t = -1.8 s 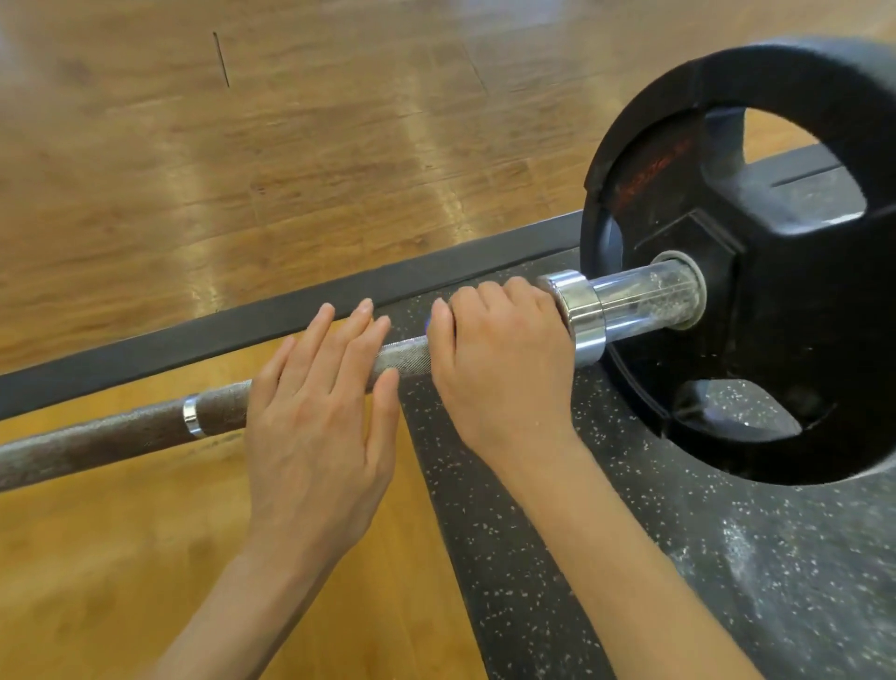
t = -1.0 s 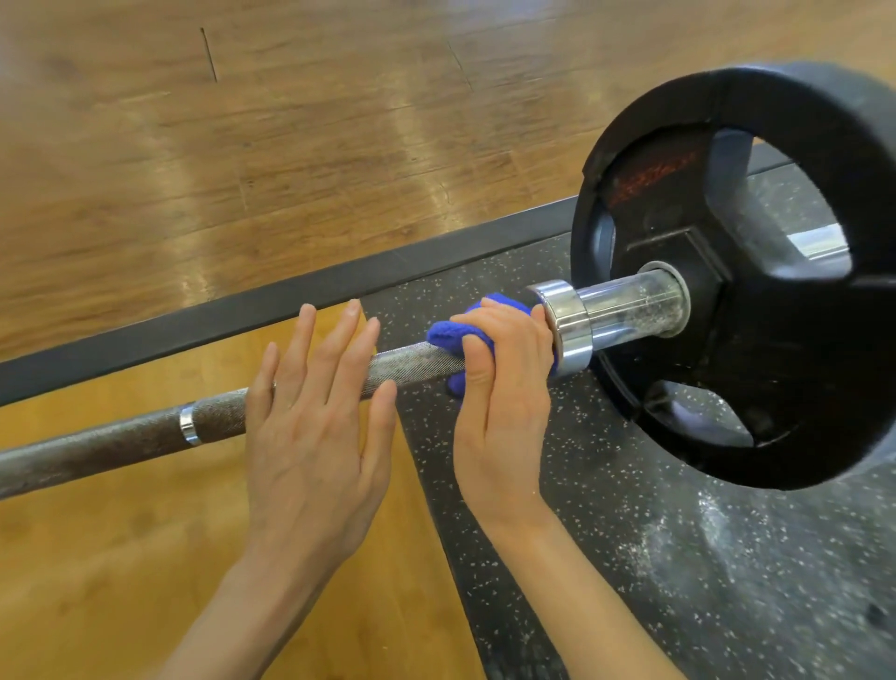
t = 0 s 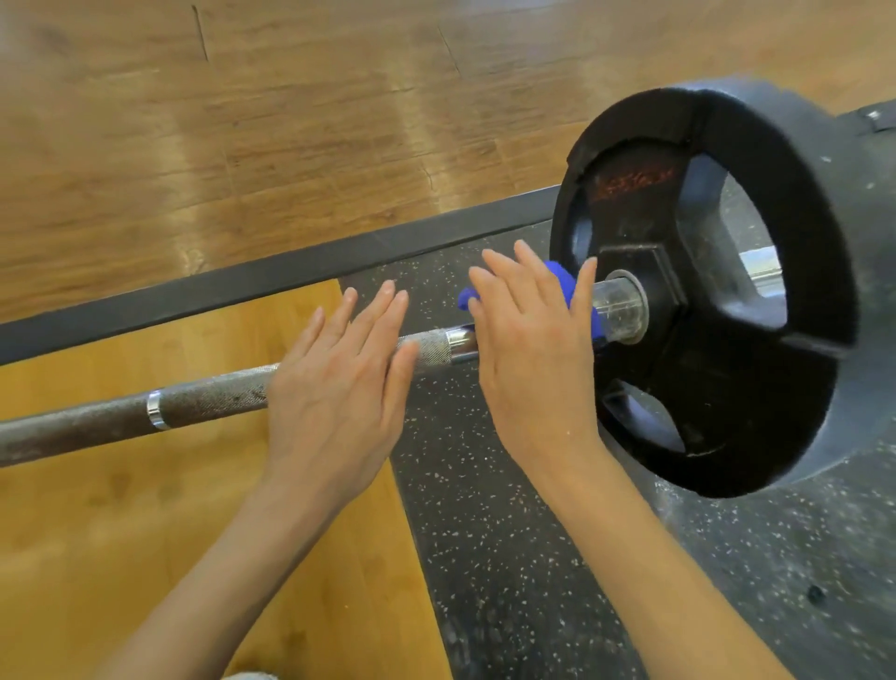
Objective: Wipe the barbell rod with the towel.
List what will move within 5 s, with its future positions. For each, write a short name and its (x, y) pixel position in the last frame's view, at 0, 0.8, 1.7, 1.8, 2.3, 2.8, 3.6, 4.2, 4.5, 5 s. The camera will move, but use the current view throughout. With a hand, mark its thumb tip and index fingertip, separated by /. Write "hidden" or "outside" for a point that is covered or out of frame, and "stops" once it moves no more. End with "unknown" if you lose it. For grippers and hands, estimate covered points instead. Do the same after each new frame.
blue towel: (539, 294) (545, 438) (555, 553) (544, 538) (561, 640) (535, 618) (668, 596) (640, 509) (646, 503) (614, 448)
steel barbell with black weight plate: (624, 308) (674, 449) (713, 567) (715, 575) (737, 658) (741, 663) (742, 587) (728, 527) (722, 494) (705, 461)
left hand: (404, 339)/(392, 295) (423, 439)/(414, 399) (435, 548)/(424, 497) (435, 557)/(424, 503) (473, 647)/(462, 549) (509, 675)/(488, 572) (484, 563)/(484, 492) (495, 530)/(496, 467) (489, 509)/(487, 454) (485, 473)/(484, 422)
right hand: (491, 303)/(486, 277) (522, 456)/(521, 407) (523, 557)/(515, 524) (517, 522)/(519, 529) (536, 626)/(530, 627) (517, 561)/(541, 633) (677, 605)/(668, 540) (643, 526)/(626, 452) (643, 531)/(642, 458) (636, 447)/(617, 390)

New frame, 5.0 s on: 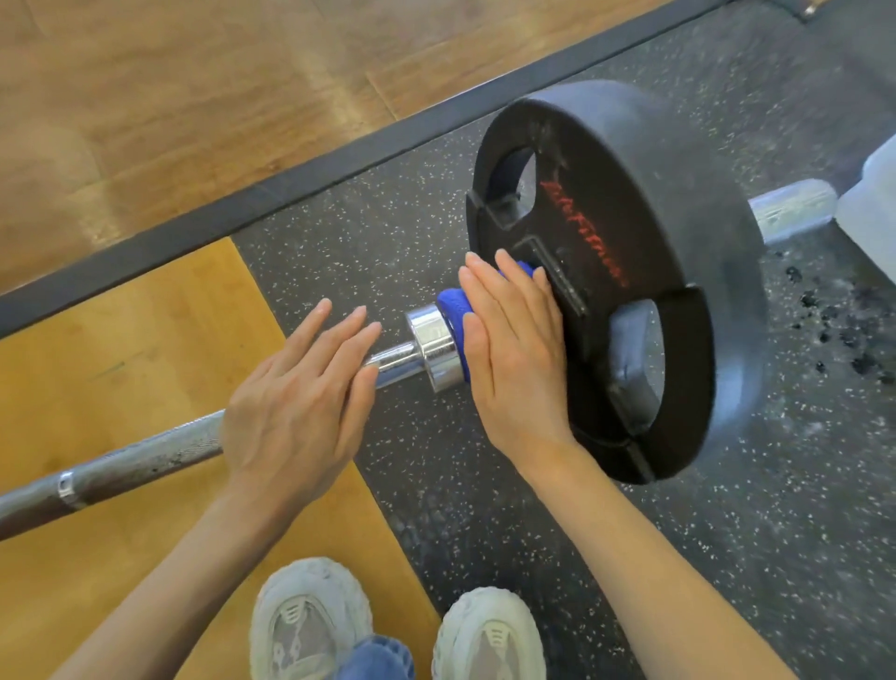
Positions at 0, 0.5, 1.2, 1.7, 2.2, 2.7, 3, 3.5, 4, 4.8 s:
blue towel: (473, 311) (484, 292) (467, 257) (453, 226) (418, 170) (396, 124) (384, 107) (378, 91) (345, 44) (319, 70)
steel barbell with black weight plate: (549, 303) (547, 272) (524, 241) (512, 223) (487, 180) (457, 133) (444, 111) (430, 99) (416, 72) (420, 75)
left hand: (364, 357)/(366, 321) (431, 342)/(418, 271) (394, 261)/(390, 220) (403, 246)/(385, 221) (357, 180)/(360, 172) (354, 183)/(332, 133) (336, 141)/(315, 111) (311, 102)/(300, 83) (280, 54)/(302, 75) (275, 51)/(302, 81)
right hand: (482, 300)/(473, 263) (472, 320)/(474, 268) (454, 299)/(463, 237) (431, 258)/(430, 200) (399, 182)/(397, 144) (376, 158)/(369, 110) (362, 132)/(364, 91) (365, 129)/(353, 78) (325, 36)/(315, 27) (325, 47)/(327, 41)

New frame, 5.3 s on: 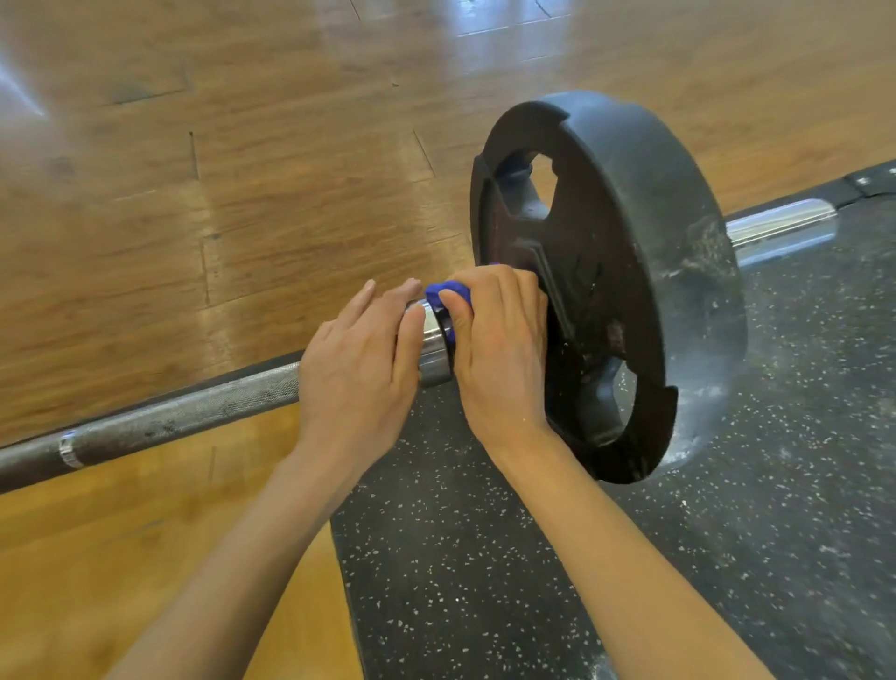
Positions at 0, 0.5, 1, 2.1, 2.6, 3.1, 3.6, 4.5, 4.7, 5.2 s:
blue towel: (451, 300) (445, 418) outside hidden hidden outside (812, 274) (663, 350) (619, 350) (680, 384)
steel barbell with black weight plate: (539, 308) (555, 347) (561, 375) (632, 350) (632, 350) (632, 350) (632, 350) (653, 371) (643, 377) (675, 408)
left hand: (410, 302)/(416, 283) (437, 388)/(439, 333) (450, 396)/(437, 354) unknown
right hand: (453, 290)/(451, 289) (447, 419)/(446, 390) outside unknown

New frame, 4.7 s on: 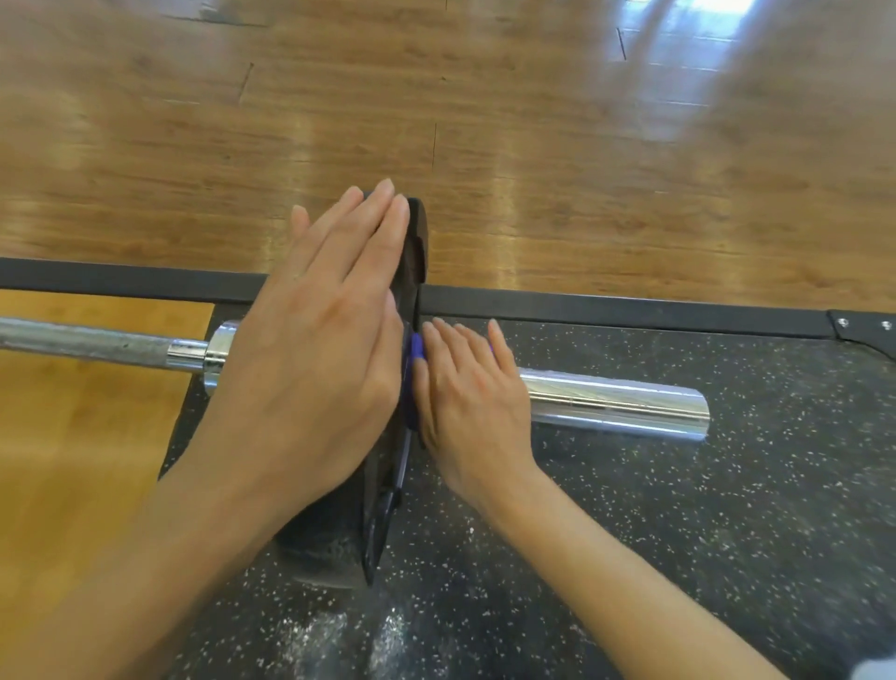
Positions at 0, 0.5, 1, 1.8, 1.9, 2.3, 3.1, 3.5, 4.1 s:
blue towel: (420, 362) (445, 408) (408, 437) (403, 475) (403, 488) (406, 481) (426, 405) (428, 358) (483, 296)
steel barbell with black weight plate: (378, 379) (373, 409) (356, 469) (353, 500) (350, 510) (349, 514) (365, 415) (368, 356) (384, 298)
left hand: (381, 282)/(390, 193) (359, 388)/(376, 262) (329, 559)/(348, 423) (384, 452)/(370, 343) (382, 461)/(367, 348) (388, 461)/(374, 349) (362, 394)/(360, 283) (394, 208)/(387, 141) (402, 195)/(394, 128)
right hand: (430, 352)/(439, 326) (424, 439)/(436, 380) (407, 442)/(418, 439) (408, 495)/(418, 489) (420, 529)/(428, 515) (408, 510)/(419, 491) (432, 404)/(447, 351) (434, 340)/(443, 298) (459, 339)/(444, 282)

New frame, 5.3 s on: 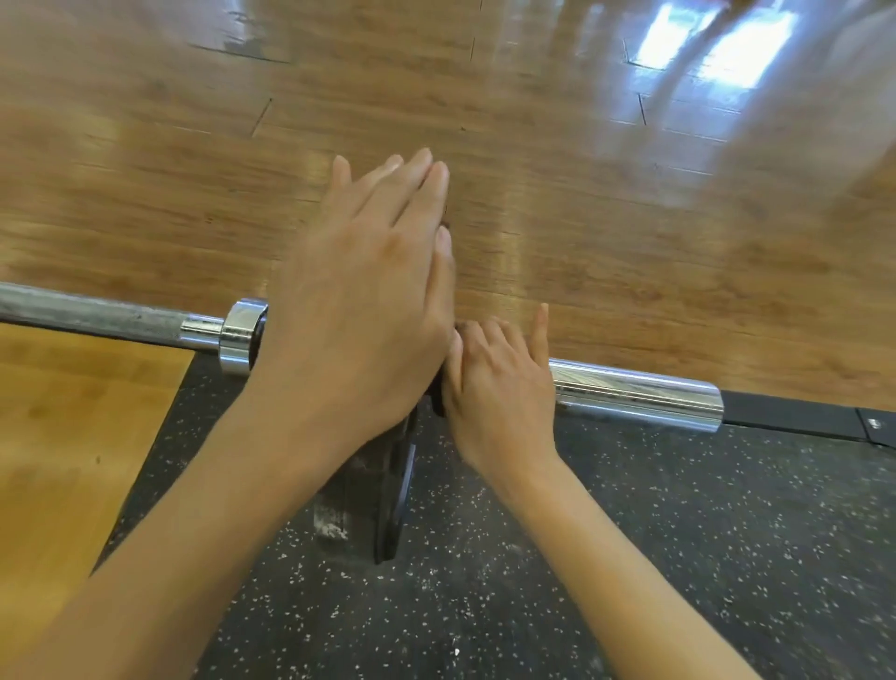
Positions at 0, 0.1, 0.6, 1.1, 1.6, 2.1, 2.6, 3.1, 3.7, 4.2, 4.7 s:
blue towel: (498, 364) (499, 362) (464, 411) (479, 433) (529, 444) (481, 511) (480, 527) (484, 591) (461, 643) outside outside
steel barbell with black weight plate: (385, 360) (381, 368) (372, 432) (368, 463) (365, 473) (368, 488) (358, 576) (345, 624) outside outside outside
left hand: (431, 220)/(427, 155) (426, 245)/(422, 175) (400, 418)/(389, 300) (405, 438)/(410, 312) (413, 443)/(405, 318) (404, 494)/(395, 365) outside/(301, 630) (392, 601)/(357, 425) outside/(298, 609) unknown
right hand: (463, 329)/(459, 339) (451, 381)/(455, 352) (439, 421)/(443, 400) (466, 439)/(469, 424) (510, 438)/(509, 454) (488, 442)/(484, 450) (472, 543)/(484, 556) (480, 522)/(497, 535) (458, 615)/(477, 628) unknown

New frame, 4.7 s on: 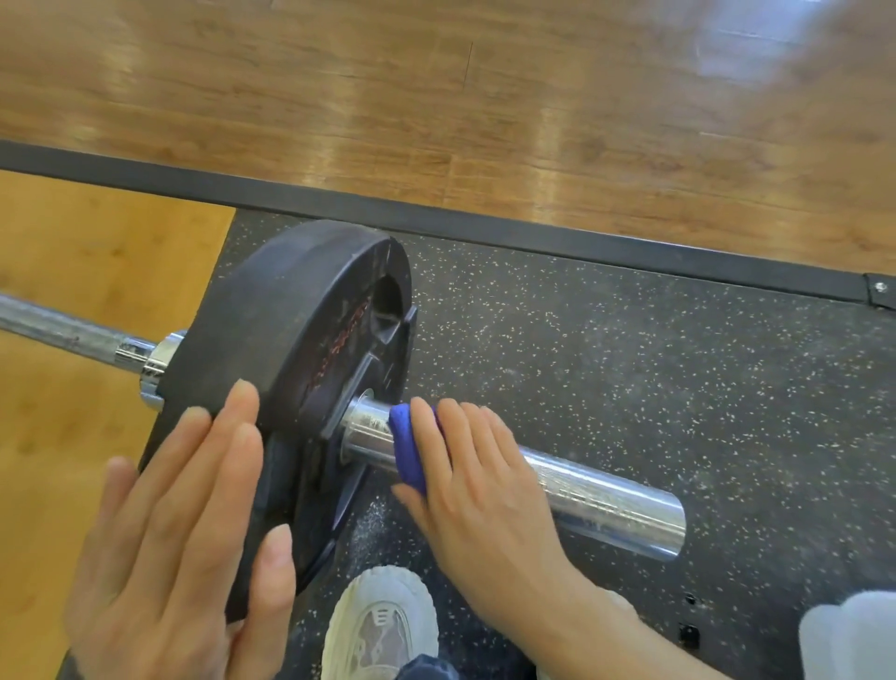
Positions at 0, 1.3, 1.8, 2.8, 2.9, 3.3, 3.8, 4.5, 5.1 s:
blue towel: (414, 442) (551, 427) (561, 367) (581, 268) (572, 261) (596, 249) (583, 213) (561, 204) (531, 241)
steel barbell with black weight plate: (315, 419) (348, 373) (363, 333) (391, 238) (395, 227) (399, 206) (406, 177) (408, 170) (400, 206)
left hand: (279, 527)/(258, 424) (477, 399)/(492, 342) (486, 346)/(498, 299) (499, 254)/(501, 204) (500, 242)/(503, 191) (499, 222)/(502, 169) (507, 172)/(509, 136) (511, 164)/(511, 139) (503, 220)/(505, 186)
right hand: (400, 470)/(431, 422) (549, 432)/(552, 383) (536, 379)/(545, 330) (557, 282)/(572, 231) (571, 272)/(577, 222) (581, 264)/(592, 212) (562, 239)/(569, 179) (569, 181)/(579, 157) (551, 212)/(545, 222)

